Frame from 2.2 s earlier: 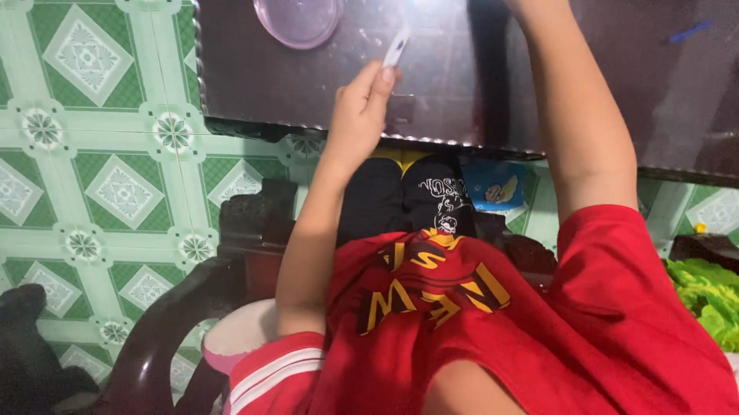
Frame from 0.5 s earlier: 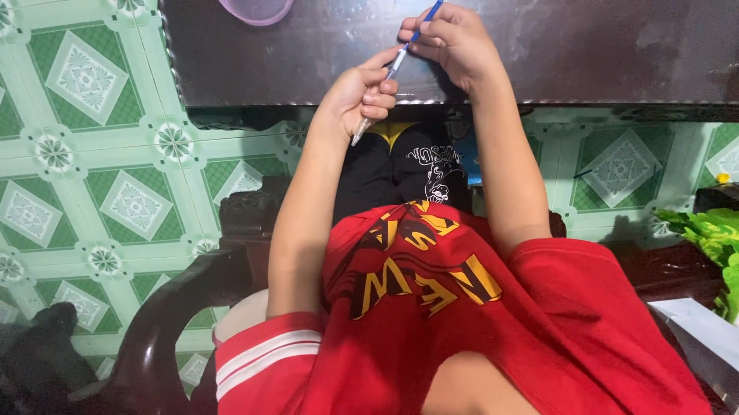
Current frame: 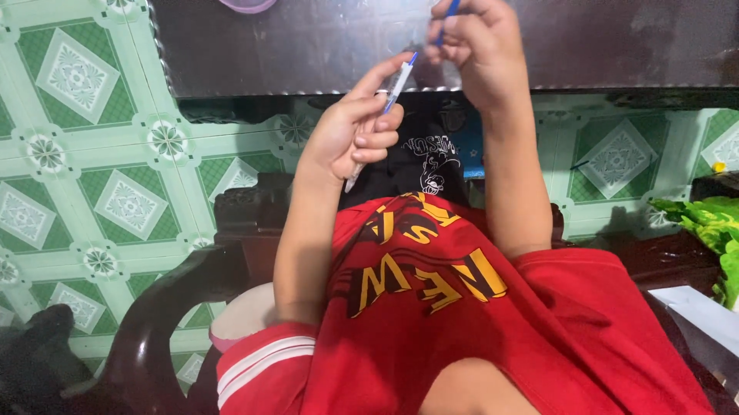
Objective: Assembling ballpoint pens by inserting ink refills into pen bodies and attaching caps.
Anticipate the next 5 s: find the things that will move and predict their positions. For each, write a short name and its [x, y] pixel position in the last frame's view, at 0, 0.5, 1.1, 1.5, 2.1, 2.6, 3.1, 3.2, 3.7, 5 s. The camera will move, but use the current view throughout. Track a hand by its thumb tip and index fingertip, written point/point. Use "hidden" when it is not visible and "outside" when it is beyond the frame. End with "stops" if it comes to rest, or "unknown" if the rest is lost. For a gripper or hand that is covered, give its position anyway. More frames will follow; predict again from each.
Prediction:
white and clear pen: [383, 118] [390, 174] [391, 196] [403, 197] [395, 173] [436, 218] [454, 241] [461, 244] [496, 291] hidden
blue pen plunger: [447, 20] [463, 106] [461, 134] [462, 148] [454, 147] [505, 196] [519, 222] [525, 225] hidden hidden
left hand: [389, 100]/[407, 57] [395, 163]/[424, 121] [398, 187]/[431, 146] [404, 195]/[439, 157] [384, 184]/[391, 180] [399, 239]/[408, 256] [382, 261]/[406, 288] [379, 267]/[413, 290] [451, 302]/[501, 311] [369, 25]/[359, 13]
right hand: [444, 26]/[435, 18] [483, 106]/[451, 102] [483, 133]/[451, 133] [483, 142]/[454, 145] [450, 155]/[452, 136] [512, 207]/[482, 167] [527, 242]/[495, 166] [524, 245]/[499, 166] [531, 294]/[547, 256] unknown

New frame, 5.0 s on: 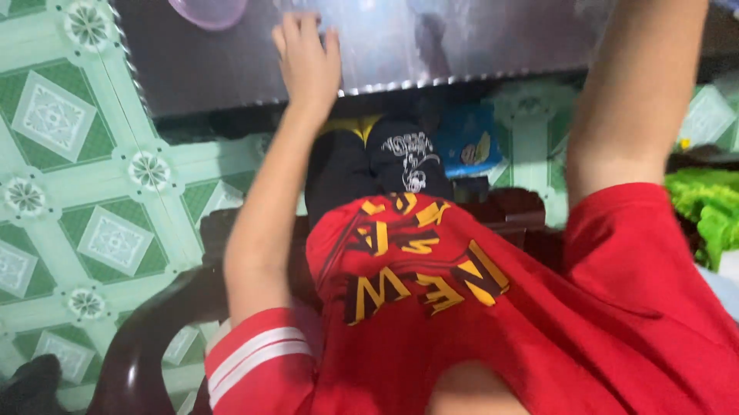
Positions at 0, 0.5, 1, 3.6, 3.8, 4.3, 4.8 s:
round pink plastic lid: [209, 7] [209, 7] outside outside stops
white and clear pen body: hidden hidden hidden hidden [456, 43] [425, 101] [416, 113]
left hand: [333, 33]/[322, 23] [332, 47]/[318, 34] [271, 16]/outside outside [460, 103]/[456, 57] [409, 115]/[416, 85] [402, 127]/[412, 104]

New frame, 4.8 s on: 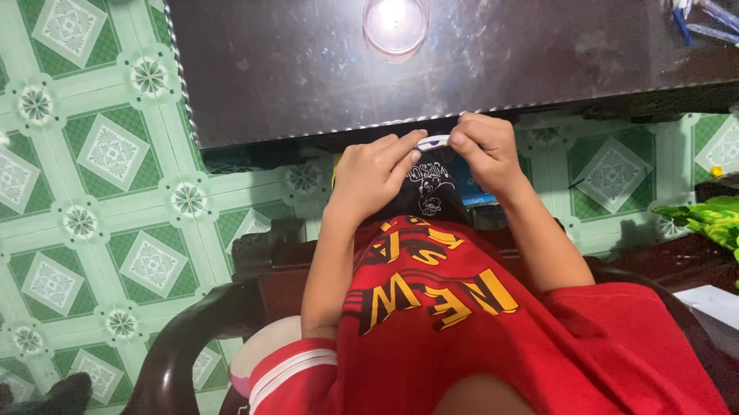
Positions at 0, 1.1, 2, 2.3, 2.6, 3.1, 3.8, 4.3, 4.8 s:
white and clear pen body: [430, 143] [402, 196] [411, 175] [404, 174] [410, 144] [353, 125] [390, 72] [391, 30] [367, 32]
blue pen plunger: hidden hidden [471, 96] [468, 99] [430, 134] [410, 132] hidden hidden hidden
thin blue ink refill: hidden hidden hidden hidden hidden hidden [416, 57] [448, 48] [452, 61]
left hand: [417, 155]/[426, 135] [393, 197]/[411, 175] [406, 166]/[430, 140] [407, 157]/[430, 126] [419, 150]/[423, 127] [382, 109]/[384, 104] [385, 78]/[401, 65] [376, 40]/[387, 43] [372, 23]/[373, 33]
right hand: [452, 127]/[454, 150] [423, 178]/[421, 180] [496, 70]/[491, 76] [479, 63]/[489, 66] [422, 106]/[410, 114] [394, 90]/[388, 96] [442, 25]/[437, 41] [485, 17]/[486, 39] [469, 18]/[479, 40]

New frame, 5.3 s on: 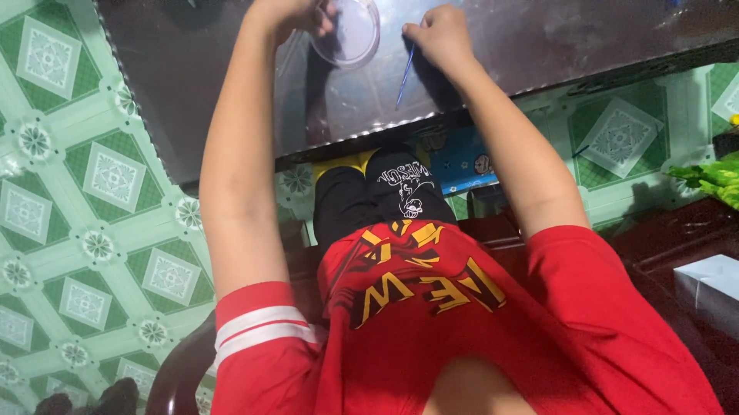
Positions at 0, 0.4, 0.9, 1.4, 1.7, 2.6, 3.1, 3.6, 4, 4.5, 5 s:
white and clear pen body: [291, 46] [268, 69] [240, 96] [209, 102] [204, 103] [185, 109] stops
blue pen plunger: hidden hidden hidden hidden hidden hidden hidden [461, 81] [377, 80] [418, 91] [444, 54]
thin blue ink refill: [406, 73] [407, 66] [327, 102] [324, 106] [324, 138] [309, 99] [306, 103] [287, 107] [247, 100] stops
right hand: [401, 25]/[428, 38] [410, 11]/[430, 32] [300, 52]/[330, 66] [298, 72]/[322, 77] [300, 87]/[321, 94] [463, 29]/[471, 32] [559, 16]/[568, 20] [461, 77]/[469, 35] [373, 74]/[382, 48] [411, 61]/[411, 53] [439, 54]/[441, 45]

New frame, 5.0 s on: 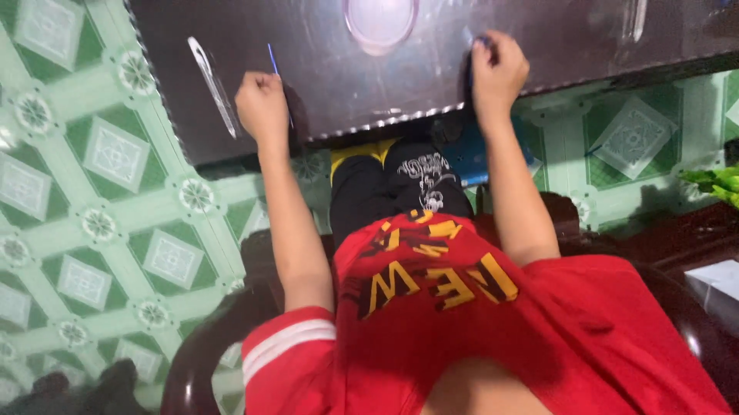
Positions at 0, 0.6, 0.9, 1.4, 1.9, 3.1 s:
blue pen plunger: [484, 45] [469, 50] [468, 50] [473, 47] [479, 44] [482, 47]
thin blue ink refill: [279, 81] [273, 68] [272, 69] [273, 66] [275, 74] [283, 74]
left hand: [272, 80]/[272, 86] [274, 75]/[270, 86] [272, 74]/[269, 89] [267, 70]/[269, 86] [267, 76]/[269, 93] [269, 116]/[282, 117]
right hand: [479, 44]/[482, 35] [460, 49]/[469, 38] [460, 46]/[472, 38] [473, 31]/[473, 31] [490, 34]/[496, 19] [507, 27]/[512, 38]

